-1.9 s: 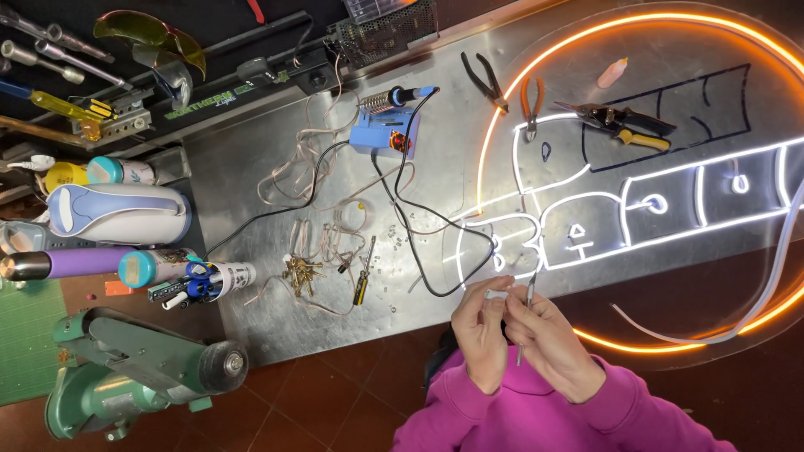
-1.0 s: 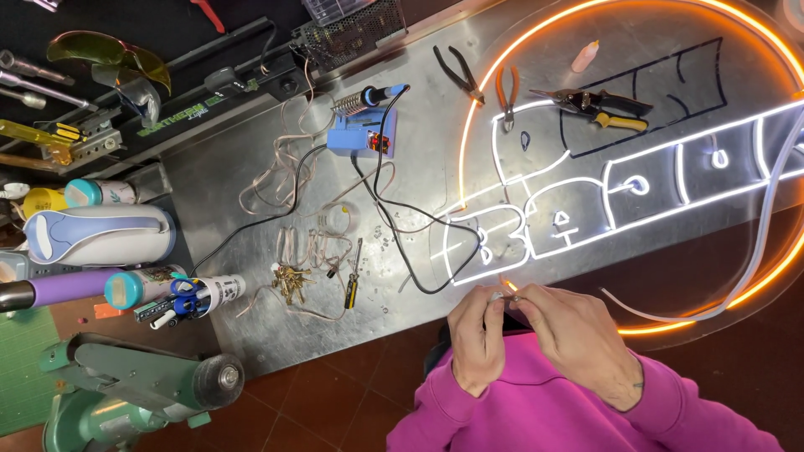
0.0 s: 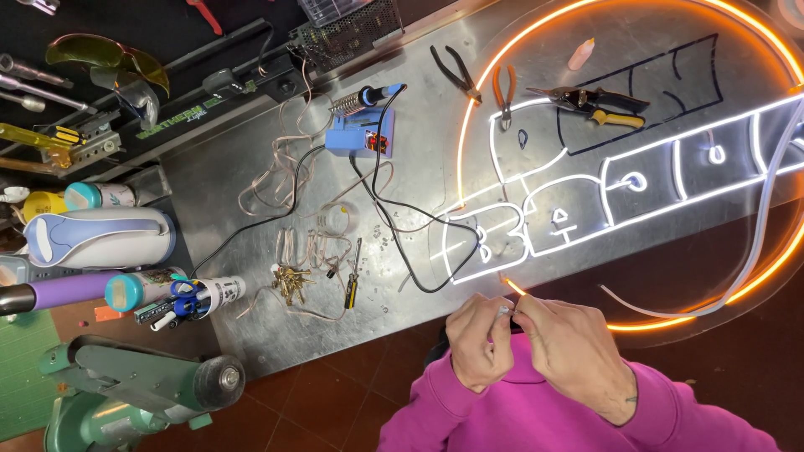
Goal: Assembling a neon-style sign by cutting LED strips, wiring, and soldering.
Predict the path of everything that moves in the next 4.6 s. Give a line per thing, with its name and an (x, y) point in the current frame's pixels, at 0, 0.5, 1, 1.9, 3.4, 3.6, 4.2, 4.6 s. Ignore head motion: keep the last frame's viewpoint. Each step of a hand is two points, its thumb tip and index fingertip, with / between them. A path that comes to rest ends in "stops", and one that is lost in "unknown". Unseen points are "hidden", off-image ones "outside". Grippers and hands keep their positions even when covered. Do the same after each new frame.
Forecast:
short white LED strip piece: (505, 310) (511, 311) (511, 313) (523, 309) (513, 285) (505, 285) (521, 320) (543, 340)
slim metal craft knife: hidden hidden hidden (536, 312) (525, 292) (533, 294) (557, 301) (554, 332)
left hand: (505, 314)/(511, 309) (511, 313)/(514, 305) (515, 321)/(522, 319) (525, 313)/(537, 300) (507, 292)/(517, 275) (500, 292)/(507, 282) (526, 326)/(523, 309) (538, 335)/(550, 324)
right hand: (523, 318)/(527, 320) (524, 318)/(529, 320) (516, 314)/(533, 333) (538, 320)/(546, 324) (535, 297)/(541, 306) (522, 310)/(534, 297) (535, 326)/(537, 330) (546, 346)/(547, 325)

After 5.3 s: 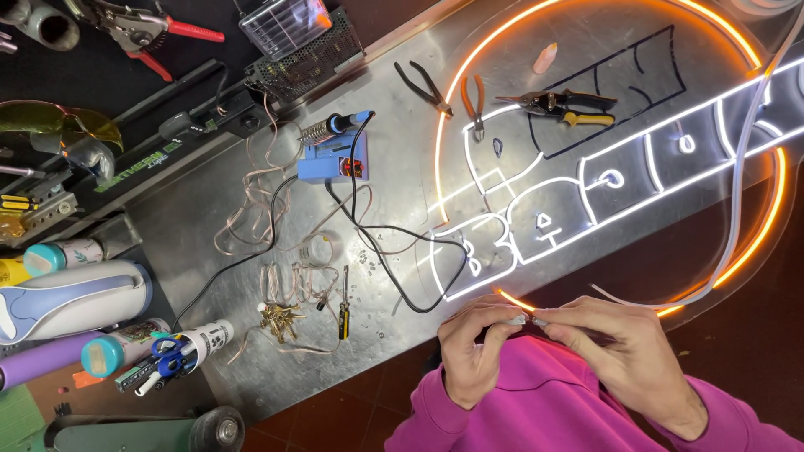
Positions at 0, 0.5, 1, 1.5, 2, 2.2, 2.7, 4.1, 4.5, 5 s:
short white LED strip piece: (518, 320) (523, 332) (522, 352) (517, 352) (512, 351) (495, 348) (432, 339) (390, 330) (390, 330) (378, 343)
slim metal craft knife: (539, 323) (541, 335) (535, 341) (530, 347) (525, 354) (512, 347) hidden (353, 286) stops
left hand: (520, 323)/(518, 314) (527, 336)/(523, 324) (531, 354)/(527, 343) (528, 358)/(516, 343) (522, 359)/(512, 342) (496, 356)/(493, 342) (433, 346)/(430, 352) (372, 339)/(373, 335) (368, 347)/(368, 339) (378, 343)/(382, 340)
right hand: (552, 337)/(537, 318) (559, 348)/(542, 334) (546, 365)/(530, 352) (537, 368)/(522, 351) (533, 365)/(525, 360) (521, 356)/(503, 350) (439, 343)/(446, 339) (360, 289)/(355, 279) (351, 319)/(350, 315) (385, 340)/(390, 339)

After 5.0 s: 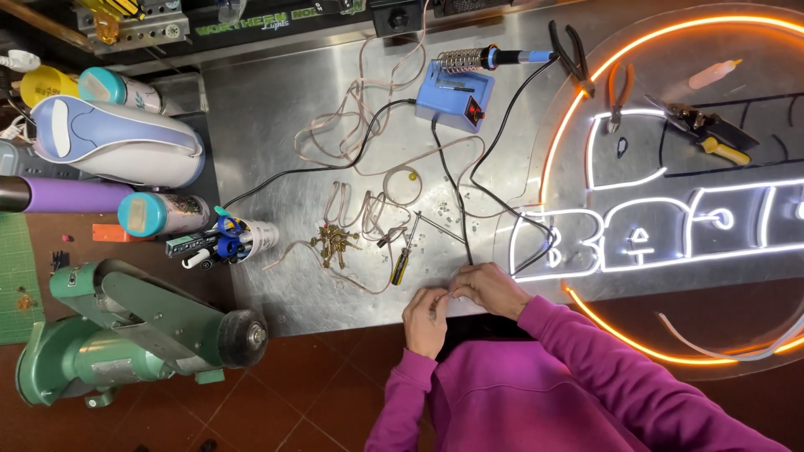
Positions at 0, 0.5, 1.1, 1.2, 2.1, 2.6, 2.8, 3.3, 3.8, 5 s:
short white LED strip piece: (452, 295) (458, 281) (458, 281) (458, 281) (458, 281) (467, 282) stops
blue-handled soldering iron: (498, 56) (498, 56) (620, 67) (706, 93) (533, 294) (527, 298) (523, 298) stops
left hand: (443, 296)/(447, 295) (459, 317)/(462, 313) (460, 310)/(461, 308) (461, 310)/(464, 305) (467, 304)/(464, 309) stops
right hand: (452, 295)/(456, 297) (529, 98)/(541, 73) (627, 57)/(624, 56) (696, 83)/(700, 94) (550, 284)/(537, 285) (539, 297)/(530, 289) (536, 299)/(528, 289) stops

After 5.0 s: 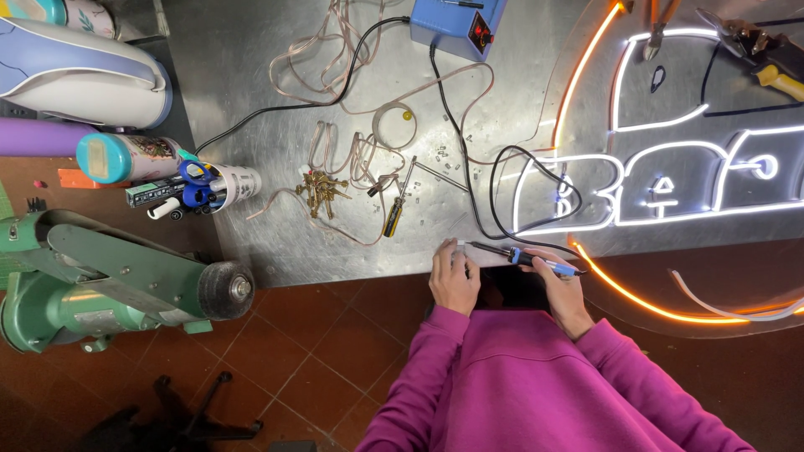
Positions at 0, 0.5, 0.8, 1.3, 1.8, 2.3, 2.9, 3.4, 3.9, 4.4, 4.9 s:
right hand: (535, 260)/(527, 248) (535, 260)/(526, 248) (535, 260)/(526, 248) (535, 260)/(526, 248) (537, 260)/(527, 248) (535, 260)/(526, 248) (536, 260)/(527, 248) (546, 258)/(533, 250) (551, 256)/(540, 249) (533, 259)/(526, 249) (530, 261)/(523, 250)

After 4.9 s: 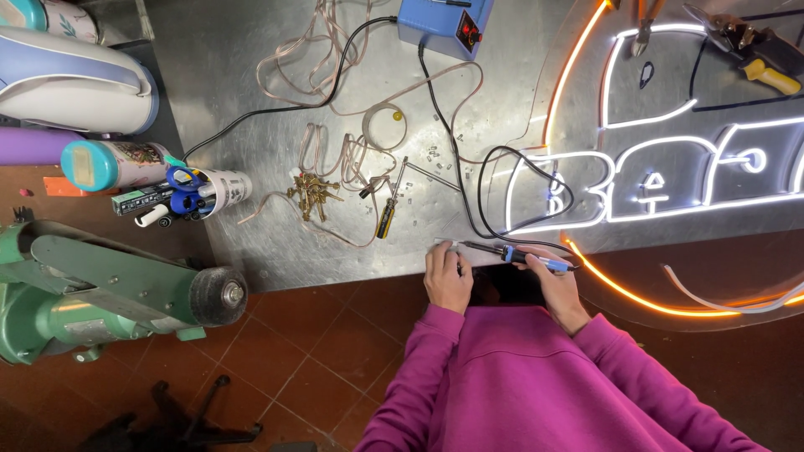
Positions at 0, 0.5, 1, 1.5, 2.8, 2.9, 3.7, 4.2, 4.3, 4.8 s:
short white LED strip piece: (454, 245) (455, 245) (455, 245) (456, 244) (458, 244) (453, 242) (457, 238) (459, 235) (463, 210) (463, 210)
blue-handled soldering iron: (513, 255) (514, 255) (514, 255) (515, 255) (518, 255) (528, 254) (661, 254) (656, 250) (655, 248) (660, 106)
left hand: (458, 254)/(458, 265) (458, 253)/(458, 265) (458, 253)/(458, 264) (461, 254)/(460, 264) (463, 256)/(460, 265) (454, 252)/(453, 262) (460, 239)/(463, 238) (459, 239)/(461, 229) (458, 241)/(466, 227) (456, 250)/(456, 237)
right hand: (524, 258)/(517, 246) (525, 257)/(517, 247) (527, 257)/(519, 244) (527, 257)/(518, 247) (533, 256)/(524, 245) (546, 251)/(534, 243) (696, 220)/(668, 238) (675, 225)/(658, 241) (668, 225)/(659, 239) (635, 127)/(656, 91)

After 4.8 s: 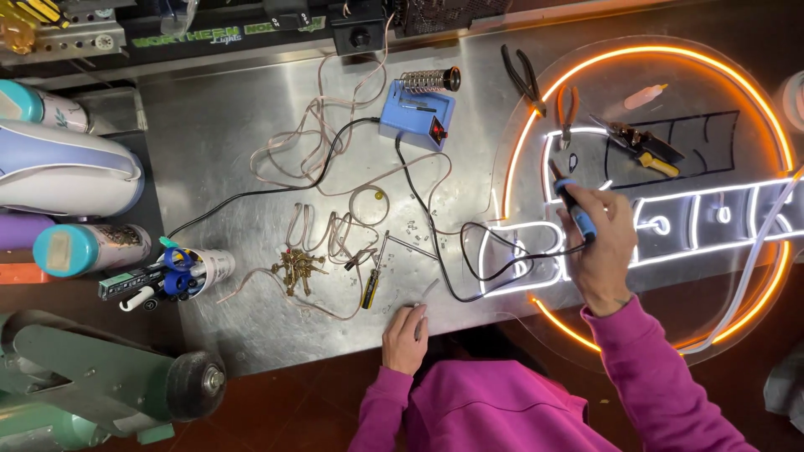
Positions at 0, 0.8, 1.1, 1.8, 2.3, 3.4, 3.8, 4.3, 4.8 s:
short white LED strip piece: (430, 289) (430, 289) (430, 289) (496, 285) (611, 177) (603, 140) (647, 209) hidden hidden
blue-handled soldering iron: (568, 195) (465, 69) (460, 74) stops
left hand: (425, 320)/(424, 307) (411, 320)/(417, 295) (417, 317)/(413, 290) (490, 295)/(495, 284) (469, 312)/(473, 296) (462, 318)/(464, 308) (462, 316)/(465, 304) (471, 324)/(465, 331) (494, 366)/(483, 379)
right hand: (559, 210)/(569, 186) (490, 68)/(489, 57) (475, 101)/(483, 83) (500, 297)/(496, 287) (608, 185)/(608, 171) (602, 149)/(604, 147) (630, 210)/(631, 210) (618, 234)/(616, 234) (628, 245)/(641, 273)

